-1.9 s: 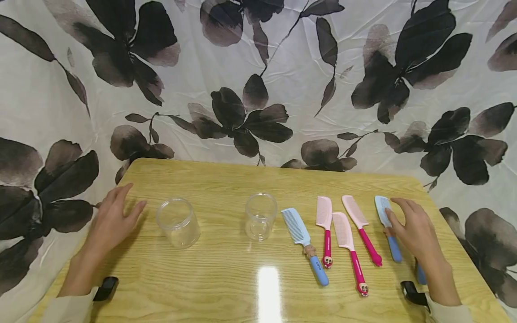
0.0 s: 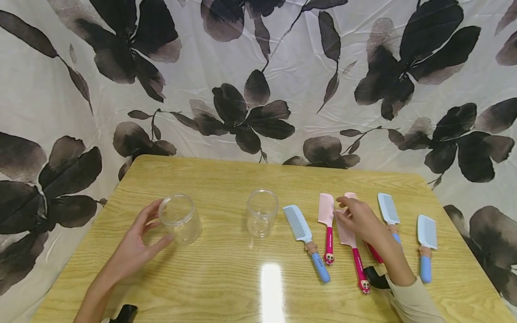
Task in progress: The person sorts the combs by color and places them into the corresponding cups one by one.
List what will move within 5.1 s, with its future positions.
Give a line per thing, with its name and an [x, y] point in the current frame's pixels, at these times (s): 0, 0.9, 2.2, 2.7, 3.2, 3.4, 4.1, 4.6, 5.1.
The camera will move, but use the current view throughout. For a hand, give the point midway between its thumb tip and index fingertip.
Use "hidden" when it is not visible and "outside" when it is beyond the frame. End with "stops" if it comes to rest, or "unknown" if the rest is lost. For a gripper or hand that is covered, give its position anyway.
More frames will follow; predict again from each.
pink comb with magenta handle: [329, 225] [327, 225] [327, 211] [325, 207] [312, 208] [303, 208] [262, 207] [242, 196] [234, 179]
left hand: [164, 216] [174, 210] [173, 211] stops
right hand: [326, 206] [318, 214] [318, 199] [320, 196] [306, 198] [298, 198] [259, 197] [240, 187] [234, 171]

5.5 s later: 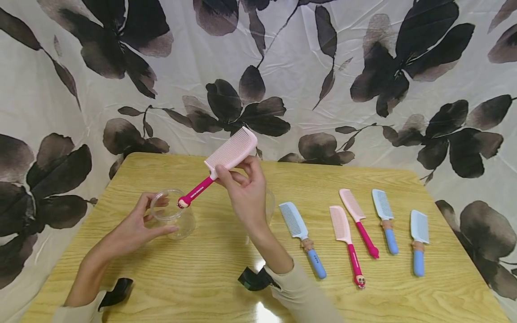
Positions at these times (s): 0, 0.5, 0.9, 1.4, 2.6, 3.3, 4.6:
pink comb with magenta handle: [217, 170] [199, 174] [187, 180] [172, 188] [162, 200] stops
right hand: [217, 163] [198, 167] [184, 172] [169, 180] [175, 185] [194, 195] [274, 194]

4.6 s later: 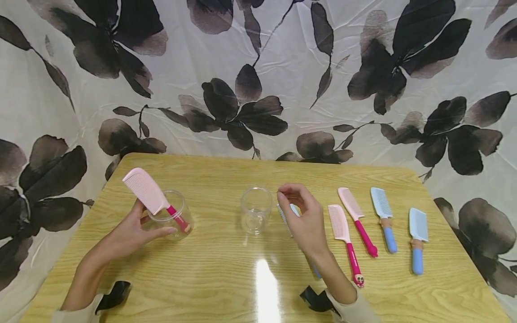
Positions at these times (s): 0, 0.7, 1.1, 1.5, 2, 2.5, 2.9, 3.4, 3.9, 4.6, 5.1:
pink comb with magenta handle: [347, 242] [347, 242] [347, 242] [347, 242] [346, 239] [344, 235] [344, 228] [342, 219] [344, 208] [312, 211] [284, 208]
right hand: [271, 193] [307, 197] [322, 202] [331, 211] [333, 222] [334, 218] [336, 210] [343, 204] [349, 198] [323, 195] [300, 191]

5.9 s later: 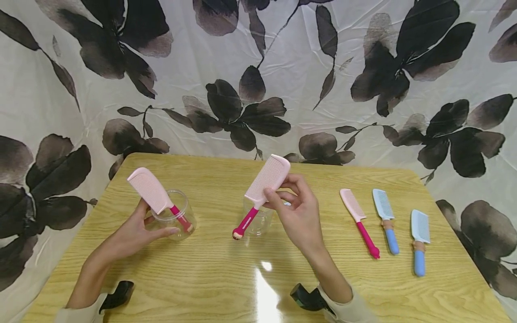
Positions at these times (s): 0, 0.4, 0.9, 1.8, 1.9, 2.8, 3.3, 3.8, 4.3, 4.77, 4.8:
pink comb with magenta handle: [260, 198] [245, 195] [229, 184] [200, 182] [198, 184] [169, 203] [166, 205] [171, 200] stops
right hand: [263, 186] [248, 183] [236, 175] [204, 175] [202, 177] [165, 191] [160, 193] [171, 186] [186, 188] [205, 187] [207, 186]

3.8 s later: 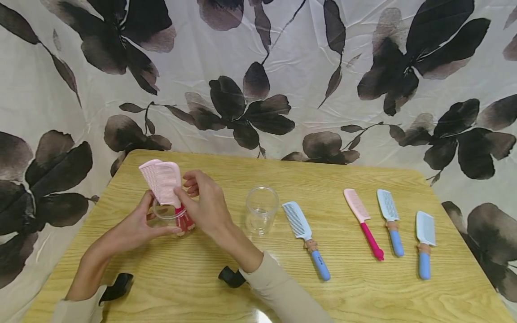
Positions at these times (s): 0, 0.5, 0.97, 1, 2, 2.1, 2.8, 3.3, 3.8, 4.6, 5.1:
right hand: [173, 185] [189, 186] [208, 185] [209, 185] [273, 178] [278, 178] [309, 188] [329, 193] [341, 197] [347, 207] [351, 206]

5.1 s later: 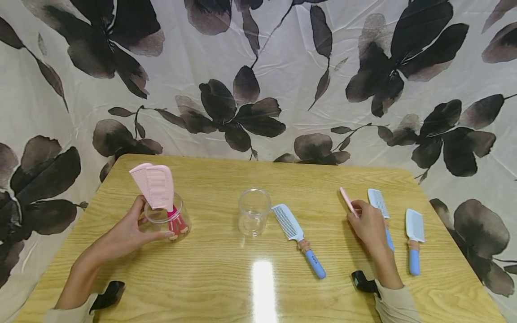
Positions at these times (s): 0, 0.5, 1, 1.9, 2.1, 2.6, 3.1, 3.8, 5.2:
pink comb with magenta handle: [355, 214] [356, 207] [356, 197] hidden hidden hidden [271, 213] [249, 198] [192, 174]
right hand: [342, 206] [344, 198] [345, 194] [332, 191] [324, 194] [299, 203] [277, 200] [250, 189] [192, 169]

